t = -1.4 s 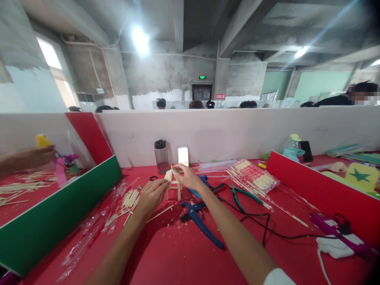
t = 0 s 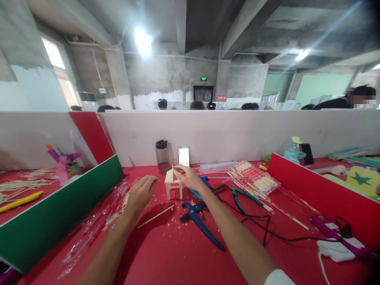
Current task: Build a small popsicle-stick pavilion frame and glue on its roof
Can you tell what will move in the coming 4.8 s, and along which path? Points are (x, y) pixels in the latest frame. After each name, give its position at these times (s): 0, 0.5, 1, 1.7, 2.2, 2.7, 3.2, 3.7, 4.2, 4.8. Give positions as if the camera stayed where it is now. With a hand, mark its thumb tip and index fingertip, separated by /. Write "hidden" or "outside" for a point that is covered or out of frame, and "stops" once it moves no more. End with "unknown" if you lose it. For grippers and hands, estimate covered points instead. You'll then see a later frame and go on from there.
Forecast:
small wooden stick pavilion: (174, 182) (175, 182) (176, 182) (182, 183) (181, 179) (178, 180) (182, 176) (178, 181) stops
left hand: (156, 183)/(159, 181) (142, 190)/(147, 186) (154, 197)/(155, 197) (176, 197)/(177, 198) (177, 195)/(177, 198) (176, 199)/(177, 202) (175, 195)/(177, 196) (174, 196)/(177, 198) (171, 191)/(171, 188) (174, 194)/(176, 195)
right hand: (176, 172)/(171, 167) (177, 172)/(173, 167) (180, 173)/(176, 168) (183, 169)/(181, 170) (184, 165)/(182, 167) (180, 167)/(178, 168) (190, 162)/(186, 165) (182, 167)/(178, 168) (180, 166)/(175, 167) (182, 173)/(175, 167)

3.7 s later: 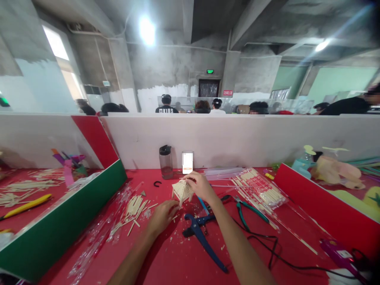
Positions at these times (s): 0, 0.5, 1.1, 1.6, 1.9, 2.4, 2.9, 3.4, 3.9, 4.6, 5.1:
long wooden stick: (164, 228) (164, 228) (164, 228) (164, 228) (164, 228) (164, 228) (164, 225) (162, 213) (181, 210) (191, 200) (191, 198)
left hand: (178, 207)/(180, 208) (174, 202)/(174, 198) (178, 206)/(180, 205) (179, 206)/(184, 204) (165, 205)/(171, 200) (153, 206)/(152, 208) (170, 221)/(168, 222) (169, 202)/(170, 204) (181, 199)/(180, 202) (189, 206)/(191, 201) (191, 209)/(192, 200)
right hand: (187, 180)/(182, 181) (185, 179)/(179, 179) (186, 185)/(179, 178) (180, 193)/(179, 175) (182, 193)/(179, 176) (186, 188)/(182, 176) (186, 186)/(183, 176) (187, 185)/(184, 176) (186, 197)/(188, 201) (191, 206)/(193, 212) (192, 203)/(195, 208)

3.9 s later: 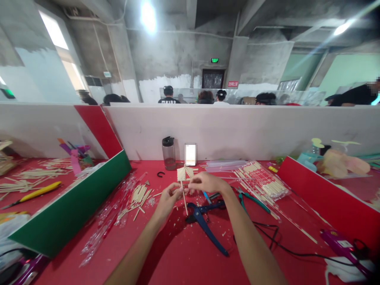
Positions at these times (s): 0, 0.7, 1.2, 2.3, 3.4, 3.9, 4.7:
long wooden stick: (184, 197) (195, 189) (195, 186) (197, 184) (199, 185) (197, 197) (165, 228)
left hand: (184, 188)/(183, 190) (191, 194)/(194, 190) (193, 197)/(194, 189) (193, 198)/(196, 192) (193, 198)/(196, 194) (192, 194)/(195, 191) (185, 190)/(186, 192)
right hand: (189, 186)/(191, 190) (193, 195)/(195, 200) (194, 193)/(198, 197) (197, 189)/(201, 194) (196, 189)/(199, 193) (197, 196)/(199, 200) (192, 223)/(195, 203)

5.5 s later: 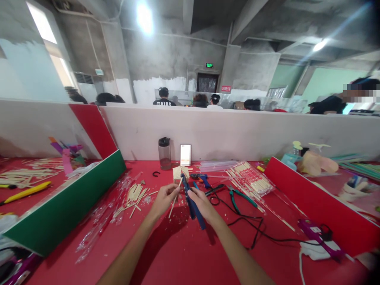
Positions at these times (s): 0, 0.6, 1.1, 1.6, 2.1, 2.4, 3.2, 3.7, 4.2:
dark blue cutter: (192, 203) (191, 204) (190, 205) (191, 204) (191, 202) (190, 199) (189, 196) (191, 201) (188, 213)
left hand: (181, 188)/(181, 194) (182, 189)/(182, 196) (182, 189)/(181, 195) (182, 189)/(181, 195) (182, 189)/(180, 197) (183, 190)/(181, 197) (183, 191)/(181, 200) (178, 186)/(180, 191) (178, 186)/(180, 186)
right hand: (187, 190)/(183, 193) (187, 193)/(184, 198) (187, 194)/(185, 199) (187, 193)/(186, 200) (188, 193)/(186, 201) (188, 194)/(186, 201) (190, 194)/(187, 200) (189, 201)/(191, 200) (186, 214)/(189, 204)

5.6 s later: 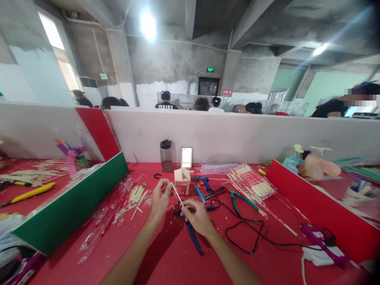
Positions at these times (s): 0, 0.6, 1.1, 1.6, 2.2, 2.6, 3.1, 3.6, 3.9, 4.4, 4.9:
long wooden stick: (179, 197) (190, 196) (191, 193) (191, 186) stops
left hand: (172, 184)/(171, 187) (176, 190)/(178, 193) (165, 185)/(164, 189) (173, 188)/(174, 187) (178, 186)/(171, 170) (181, 183)/(179, 168) (181, 182)/(179, 167) (178, 184)/(178, 189) (192, 185)/(193, 193) stops
right hand: (183, 208)/(181, 207) (190, 198)/(187, 200) (193, 196)/(188, 198) (195, 191)/(192, 190) (196, 189)/(193, 187) (194, 188)/(191, 188) (193, 188)/(191, 188) (194, 187)/(193, 187) (194, 188)/(195, 189) (193, 188)/(194, 190) (213, 186)/(213, 186)

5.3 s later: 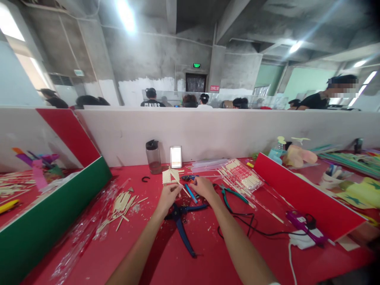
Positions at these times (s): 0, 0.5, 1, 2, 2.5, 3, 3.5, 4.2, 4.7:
light blue pen: (191, 193) (193, 182) (195, 180) (197, 171) (191, 184) (190, 185) (190, 185) (190, 184) (198, 182)
right hand: (191, 184)/(195, 185) (195, 188)/(196, 193) (194, 187)/(194, 186) (193, 175)/(193, 179) (186, 183)/(184, 182) (184, 185)/(182, 182) (185, 184)/(182, 182) (184, 184)/(182, 182) (194, 179)/(190, 177)

